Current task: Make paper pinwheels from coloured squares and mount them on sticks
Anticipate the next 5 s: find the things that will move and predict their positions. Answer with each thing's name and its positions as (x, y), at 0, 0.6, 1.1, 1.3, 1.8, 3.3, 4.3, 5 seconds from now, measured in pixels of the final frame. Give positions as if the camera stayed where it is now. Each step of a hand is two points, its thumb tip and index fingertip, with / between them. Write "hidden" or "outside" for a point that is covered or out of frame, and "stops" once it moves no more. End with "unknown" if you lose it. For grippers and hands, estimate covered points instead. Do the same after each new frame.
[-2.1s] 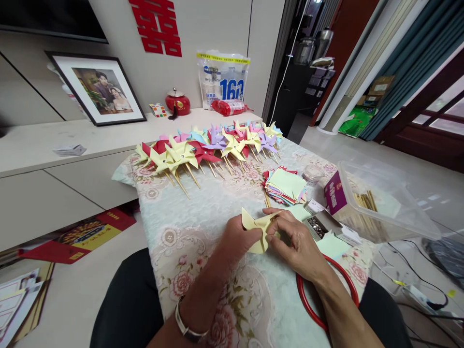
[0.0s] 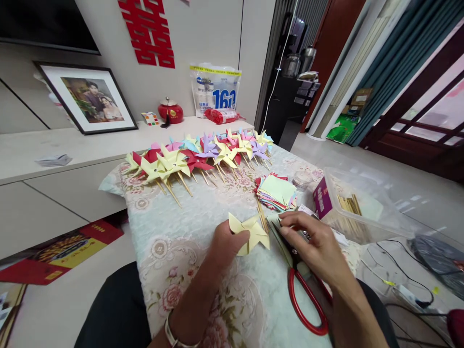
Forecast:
yellow paper pinwheel: (250, 232) (247, 230) (246, 228) (242, 221) (247, 219) stops
left hand: (251, 234)/(249, 232) (250, 231)/(247, 230) (249, 230)/(247, 228) (246, 221)/(246, 221) (251, 220)/(250, 220) stops
right hand: (286, 229)/(282, 229) (309, 232)/(304, 235) (309, 230)/(305, 236) (308, 229)/(303, 234) (309, 229)/(305, 234) (310, 232)/(306, 237) (313, 230)/(302, 230) (309, 232)/(303, 236)

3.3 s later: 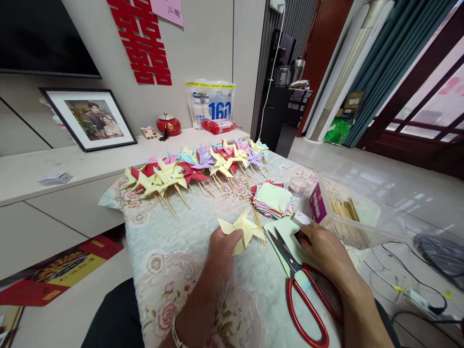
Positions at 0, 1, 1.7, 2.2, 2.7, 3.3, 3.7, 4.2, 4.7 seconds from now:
yellow paper pinwheel: (243, 230) (242, 231) (242, 230) (242, 230) (245, 231) (250, 235) (252, 236) stops
metal thumbtack: hidden hidden hidden hidden (296, 237) (282, 238) (272, 239) (260, 240) hidden
left hand: (247, 231)/(245, 229) (245, 230)/(244, 227) (245, 231)/(244, 227) (245, 231)/(245, 228) (248, 231)/(246, 230) (256, 238)/(250, 237) (260, 240)/(251, 240) stops
right hand: (307, 239)/(303, 244) (309, 236)/(298, 237) (306, 239)/(301, 244) (305, 234)/(304, 242) (298, 232)/(299, 239) (268, 240)/(264, 246) (264, 239)/(260, 246) (263, 237)/(262, 243) (264, 237)/(263, 246)

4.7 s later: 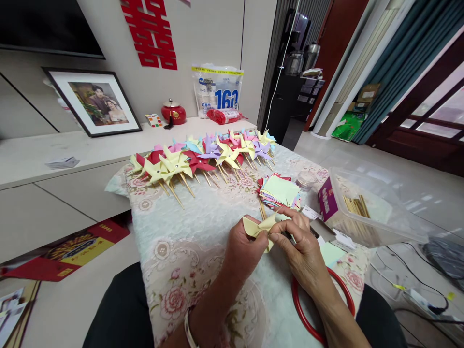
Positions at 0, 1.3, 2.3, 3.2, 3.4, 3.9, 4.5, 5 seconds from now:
left hand: (267, 235)/(260, 233) (269, 234)/(262, 234) (269, 236)/(265, 234) (269, 237)/(267, 235) (270, 238)/(269, 234) (278, 234)/(276, 226) (262, 221)/(259, 214) (262, 223)/(258, 215)
right hand: (273, 229)/(271, 239) (273, 230)/(282, 202) (271, 229)/(275, 208) (271, 231)/(271, 214) (271, 232)/(270, 214) (273, 229)/(270, 215) (292, 225)/(288, 211) (347, 199)/(345, 197)

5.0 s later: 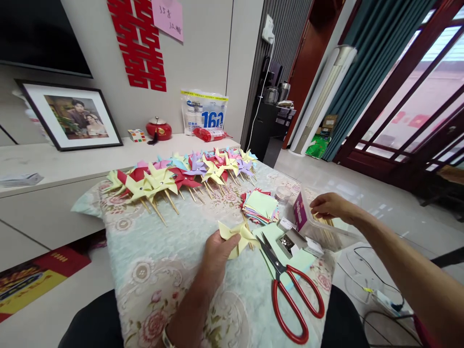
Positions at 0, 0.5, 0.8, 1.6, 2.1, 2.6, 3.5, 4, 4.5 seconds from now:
yellow paper pinwheel: (240, 236) (241, 237) (242, 237) (229, 227) (237, 231) (247, 239) (241, 272) (237, 281) (255, 273)
wooden stick: hidden hidden hidden (256, 215) (231, 253) (234, 247) (240, 236) (235, 243) (231, 243)
left hand: (244, 235)/(241, 228) (245, 236)/(242, 231) (245, 235)/(242, 230) (233, 226)/(230, 222) (240, 229)/(232, 227) (250, 246)/(246, 242) (223, 226)/(233, 237) (238, 228)/(232, 231) (240, 229)/(237, 233)
right hand: (314, 210)/(313, 208) (299, 221)/(299, 218) (297, 220)/(299, 218) (256, 230)/(262, 236) (250, 251)/(247, 238) (247, 240)/(250, 244) (243, 275)/(244, 271) (239, 286)/(241, 280) (253, 270)/(260, 278)

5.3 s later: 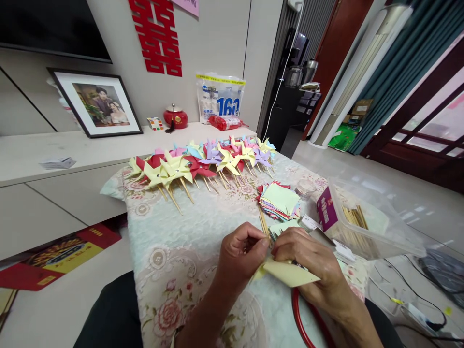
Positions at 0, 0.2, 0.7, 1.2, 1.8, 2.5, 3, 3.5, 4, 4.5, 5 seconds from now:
yellow paper pinwheel: (283, 272) (283, 271) (286, 264) (291, 260) (293, 261) (293, 262) (291, 261) (289, 261) stops
wooden stick: (265, 243) (265, 242) (269, 239) (275, 242) stops
left hand: (268, 240)/(266, 247) (267, 239)/(267, 246) (269, 238)/(272, 239) (275, 243)/(276, 245) (276, 245)/(275, 248) (275, 246)/(275, 250) (274, 245)/(273, 252) (275, 244)/(274, 252) (275, 245)/(275, 253) (274, 243)/(275, 251) (276, 247)/(278, 253)
right hand: (283, 264)/(278, 270) (283, 262)/(279, 268) (284, 253)/(280, 259) (288, 247)/(283, 254) stops

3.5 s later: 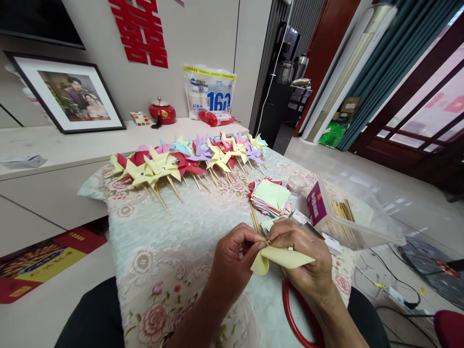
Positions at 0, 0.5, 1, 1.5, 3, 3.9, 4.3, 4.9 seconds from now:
yellow paper pinwheel: (278, 258) (278, 260) (278, 259) (276, 259) (258, 234) (254, 234) (255, 236) (251, 234)
left hand: (265, 241)/(264, 249) (265, 242)/(265, 250) (264, 241)/(266, 248) (266, 244)/(268, 250) (265, 237)/(259, 240) (262, 235)/(255, 240) (263, 236)/(255, 243) (259, 234)/(253, 241)
right hand: (275, 245)/(270, 254) (275, 247)/(274, 254) (276, 245)/(273, 253) (277, 245)/(273, 253) (268, 235)/(264, 223) (272, 230)/(262, 223) (272, 232)/(263, 228) (274, 232)/(263, 220)

